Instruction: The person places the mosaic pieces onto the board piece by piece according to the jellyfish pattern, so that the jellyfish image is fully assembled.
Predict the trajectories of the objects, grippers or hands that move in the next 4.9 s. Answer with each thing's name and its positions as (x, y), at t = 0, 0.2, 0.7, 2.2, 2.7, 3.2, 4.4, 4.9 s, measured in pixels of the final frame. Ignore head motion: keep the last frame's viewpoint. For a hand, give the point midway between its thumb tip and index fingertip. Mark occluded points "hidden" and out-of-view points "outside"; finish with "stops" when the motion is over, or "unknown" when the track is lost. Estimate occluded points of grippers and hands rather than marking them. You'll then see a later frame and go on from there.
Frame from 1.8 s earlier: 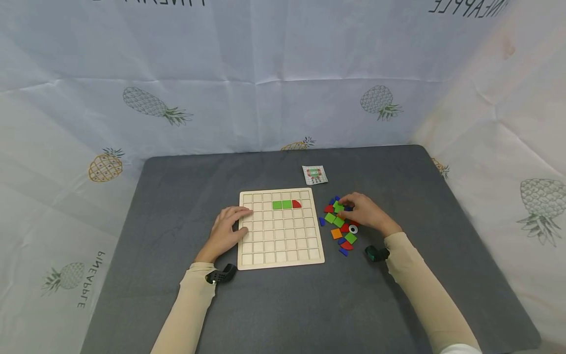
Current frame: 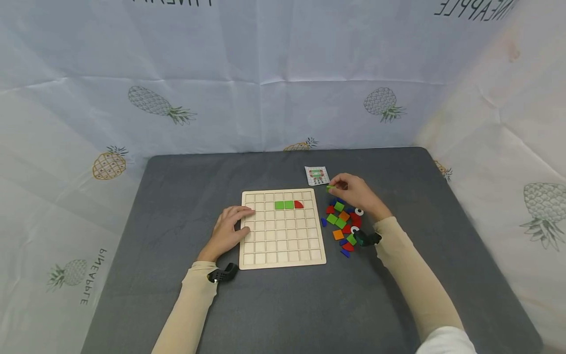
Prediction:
green square tile: (329, 188) (322, 187) (305, 183) (270, 195) (268, 203) stops
right hand: (331, 190) (324, 187) (307, 183) (269, 193) (266, 201) (267, 204) (282, 192) (321, 186)

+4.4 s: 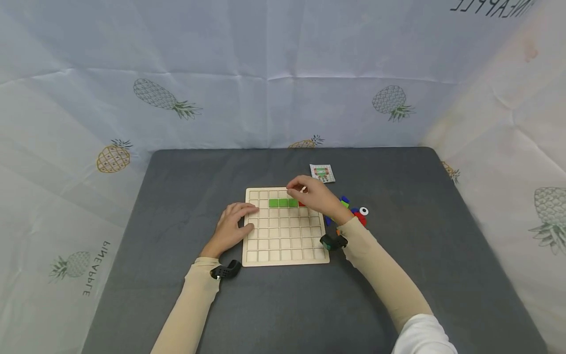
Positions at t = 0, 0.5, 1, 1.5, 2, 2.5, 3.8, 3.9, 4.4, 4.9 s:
red quarter-circle tile: (335, 209) (335, 209) (335, 209) (335, 209) (335, 209) (336, 208) (279, 188) (276, 189) (267, 194) (264, 202)
right hand: (288, 191) (327, 185) (346, 188) (347, 196) (337, 207) (336, 208) (281, 189) (277, 189) (267, 192) (264, 198)

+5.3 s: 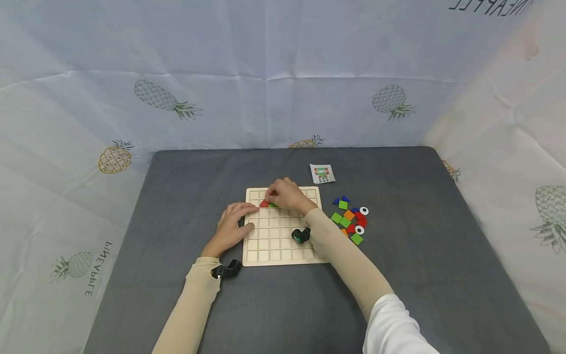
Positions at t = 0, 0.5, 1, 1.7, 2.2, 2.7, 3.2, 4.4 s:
right hand: (265, 201) (262, 200) (266, 196) (297, 184) (322, 180) (347, 183) (353, 187) (341, 203)

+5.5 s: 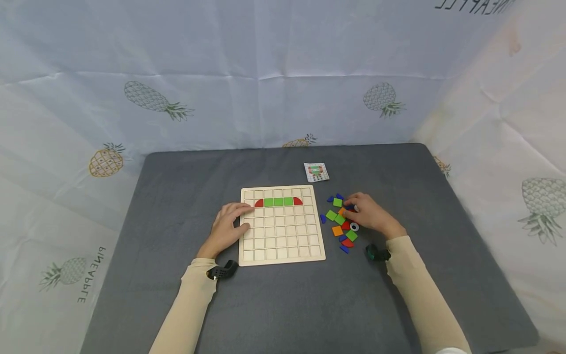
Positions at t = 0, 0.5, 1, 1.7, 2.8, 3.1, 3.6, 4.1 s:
orange square tile: (342, 211) (343, 214) (324, 212) (298, 210) stops
right hand: (345, 211) (341, 216) (312, 202) (298, 209) (299, 208) (308, 201) (340, 194) (363, 207)

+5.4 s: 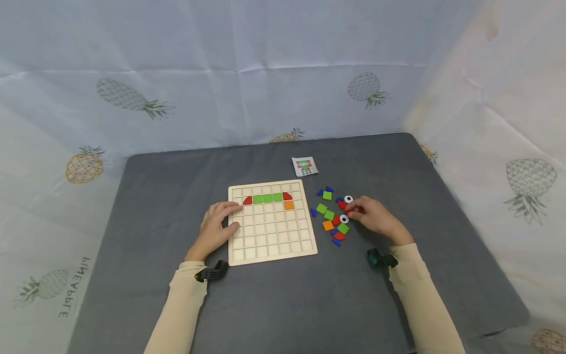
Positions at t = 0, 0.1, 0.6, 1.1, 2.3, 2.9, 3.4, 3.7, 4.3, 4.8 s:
red quarter-circle tile: (348, 209) (347, 207) (316, 199) (303, 196) (290, 212) stops
right hand: (349, 214) (346, 212) (316, 196) (303, 196) (291, 209) (291, 213) (289, 211) (295, 201) (324, 185) (336, 187)

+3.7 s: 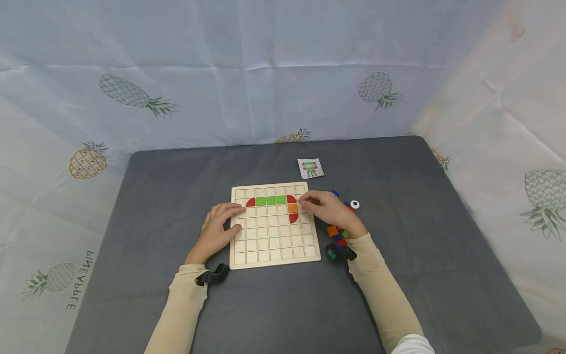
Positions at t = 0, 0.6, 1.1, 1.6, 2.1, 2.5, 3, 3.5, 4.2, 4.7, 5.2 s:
round white eye piece: (355, 205) hidden hidden (354, 203) (353, 202) (345, 190) (316, 191) (294, 203) (281, 210) stops
right hand: (300, 204) (330, 189) (342, 191) (355, 202) (355, 204) (343, 189) (316, 189) (294, 201) (280, 208) (281, 207) (299, 190)

